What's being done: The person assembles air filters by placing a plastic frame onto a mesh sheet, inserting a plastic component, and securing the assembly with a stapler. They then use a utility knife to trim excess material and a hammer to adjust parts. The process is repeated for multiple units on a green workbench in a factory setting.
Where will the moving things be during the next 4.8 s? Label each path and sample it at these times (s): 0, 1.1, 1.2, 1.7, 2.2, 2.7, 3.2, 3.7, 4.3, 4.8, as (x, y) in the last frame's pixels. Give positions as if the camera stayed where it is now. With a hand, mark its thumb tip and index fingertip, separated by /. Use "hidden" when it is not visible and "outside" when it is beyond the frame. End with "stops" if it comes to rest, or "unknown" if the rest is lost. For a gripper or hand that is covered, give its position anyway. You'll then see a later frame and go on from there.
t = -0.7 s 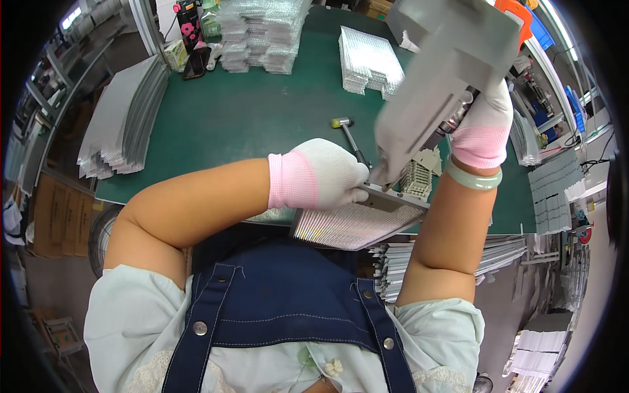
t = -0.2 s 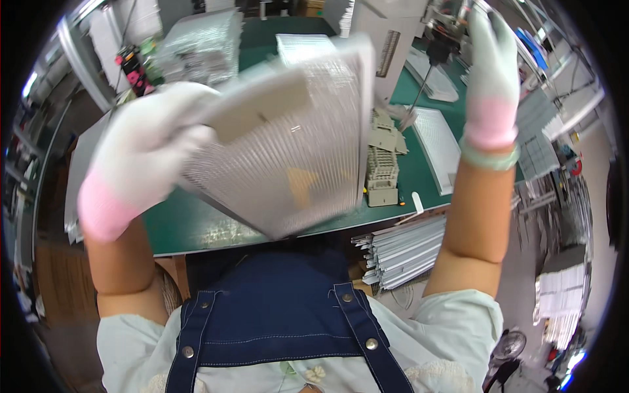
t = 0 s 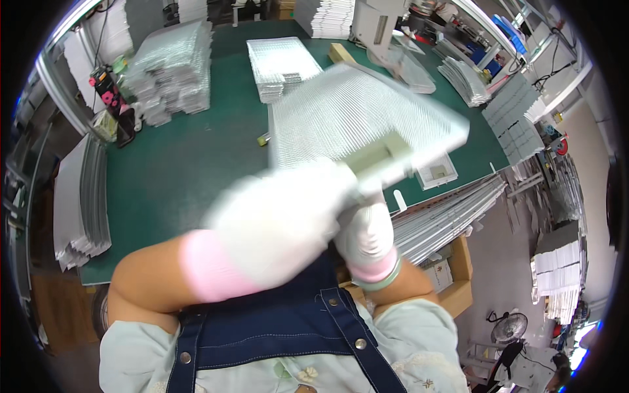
framed metal mesh filter: (359, 128) (395, 125) stops
orange electric screwdriver with grey screw feeder: (381, 22) (381, 22) (381, 22) (381, 22) (430, 18) (358, 105) (355, 107) (340, 99) (321, 135) (316, 136)
left hand: (322, 218)/(341, 174) (234, 238)/(228, 212) (234, 238)/(227, 211) (218, 191)/(218, 153) (467, 38)/outside (350, 159)/(361, 99) (353, 168)/(361, 102) (329, 146)/(339, 88) (299, 191)/(317, 134) (295, 202)/(310, 142)
right hand: (355, 213)/(348, 152) (320, 216)/(324, 201) (317, 206)/(324, 190) (299, 192)/(301, 188) (388, 180)/(398, 177) (371, 144)/(369, 130) (385, 144)/(388, 132) (396, 138)/(399, 112) (323, 187)/(333, 137) (306, 198)/(325, 146)

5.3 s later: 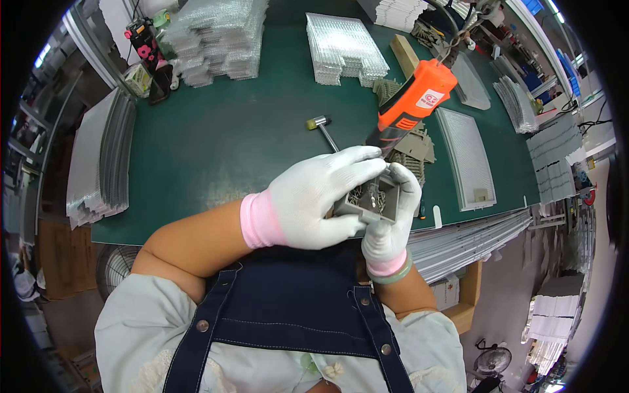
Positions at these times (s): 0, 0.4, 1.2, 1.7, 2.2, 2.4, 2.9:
orange electric screwdriver with grey screw feeder: (383, 162) (385, 160) (449, 138) (468, 47) (507, 79) stops
left hand: (351, 224)/(383, 165) (351, 221)/(380, 162) (373, 126)/(405, 91) (279, 179)/(292, 154) (234, 213)/(240, 191) (236, 206)/(239, 182) (84, 197)/(74, 193)
right hand: (369, 231)/(393, 167) (381, 229)/(390, 158) (532, 186)/(513, 136) (506, 76)/(517, 57) (383, 188)/(410, 164) (389, 183)/(405, 156) (398, 185)/(425, 164)

